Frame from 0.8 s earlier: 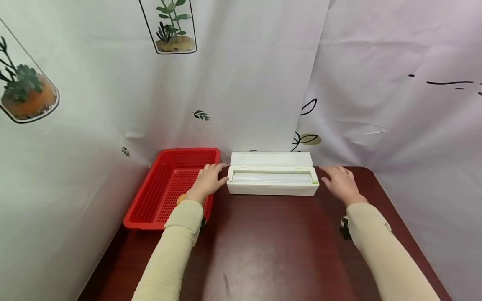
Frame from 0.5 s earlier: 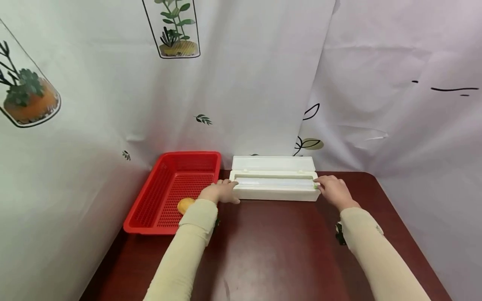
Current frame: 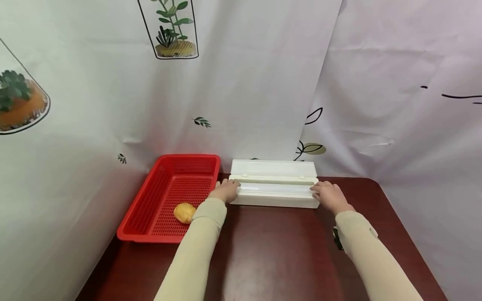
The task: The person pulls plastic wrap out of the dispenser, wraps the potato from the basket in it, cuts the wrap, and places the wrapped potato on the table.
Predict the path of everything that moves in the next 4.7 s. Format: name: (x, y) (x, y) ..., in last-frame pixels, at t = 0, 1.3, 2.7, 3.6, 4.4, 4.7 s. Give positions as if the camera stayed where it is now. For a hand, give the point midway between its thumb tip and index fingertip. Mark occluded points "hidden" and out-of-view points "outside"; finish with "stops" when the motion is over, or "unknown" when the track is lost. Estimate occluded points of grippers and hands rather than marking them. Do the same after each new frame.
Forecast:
left hand: (236, 191) (235, 187) (233, 186) (230, 181) (229, 175) (230, 174)
right hand: (312, 194) (309, 189) (311, 190) (314, 183) (315, 178) (316, 177)

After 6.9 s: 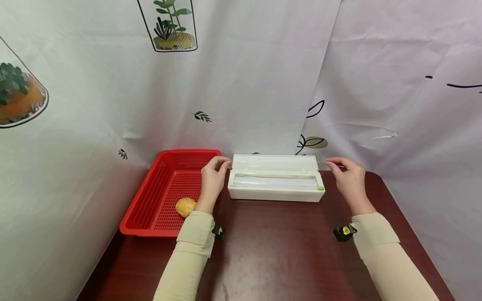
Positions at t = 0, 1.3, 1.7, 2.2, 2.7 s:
clear plastic wrap sheet: (277, 171) (281, 166) (281, 167) (283, 180) (281, 235)
left hand: (226, 161) (222, 152) (220, 152) (217, 181) (224, 268)
right hand: (327, 161) (343, 153) (346, 152) (355, 177) (339, 275)

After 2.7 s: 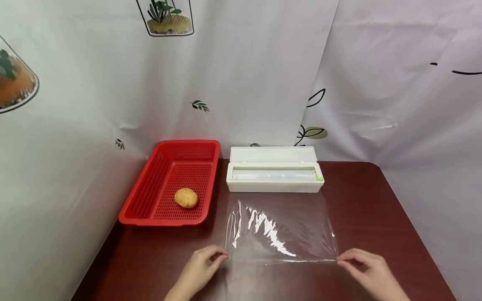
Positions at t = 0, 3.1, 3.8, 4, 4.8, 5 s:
yellow potato: (186, 198) hidden (216, 167) (224, 174) (254, 188) (261, 193)
right hand: (337, 265) (326, 184) (323, 190) (324, 192) (325, 197) (326, 197)

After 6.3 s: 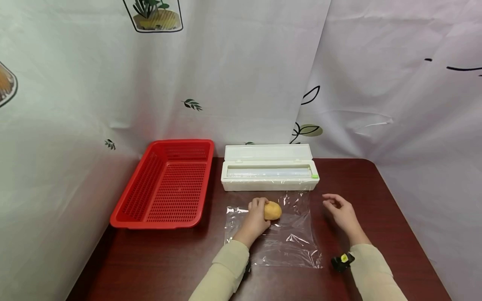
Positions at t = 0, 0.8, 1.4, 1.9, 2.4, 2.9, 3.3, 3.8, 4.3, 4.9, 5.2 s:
left hand: (266, 215) (271, 219) (272, 216) (279, 186) (300, 175) (314, 177) (313, 179) (312, 179) stops
right hand: (324, 200) (326, 204) (327, 203) (323, 187) (310, 180) stops

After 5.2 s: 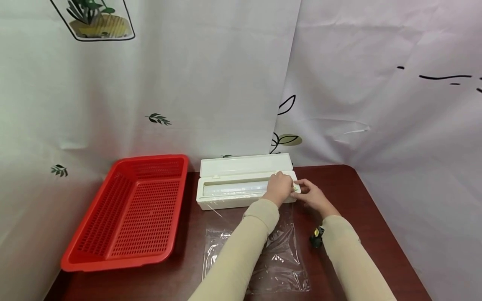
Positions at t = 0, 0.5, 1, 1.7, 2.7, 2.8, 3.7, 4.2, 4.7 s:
green slide cutter: hidden hidden hidden hidden (249, 192) (238, 193) (200, 193) stops
left hand: (290, 192) (286, 191) (273, 192) (254, 194) (243, 195) (232, 195) (194, 193) (189, 186) (212, 254)

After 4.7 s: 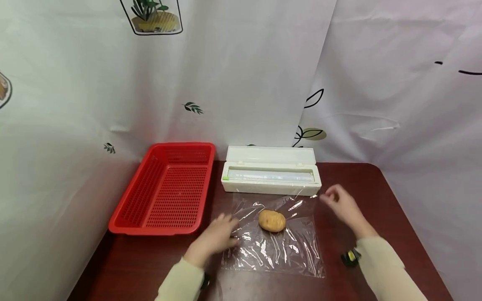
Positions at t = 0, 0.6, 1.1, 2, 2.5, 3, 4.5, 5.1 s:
clear plastic wrap sheet: (273, 232) (273, 232) (273, 231) (274, 217) stops
left hand: (236, 233) (223, 269) (222, 260) (229, 209) (235, 215) (242, 217) (227, 225) (232, 196)

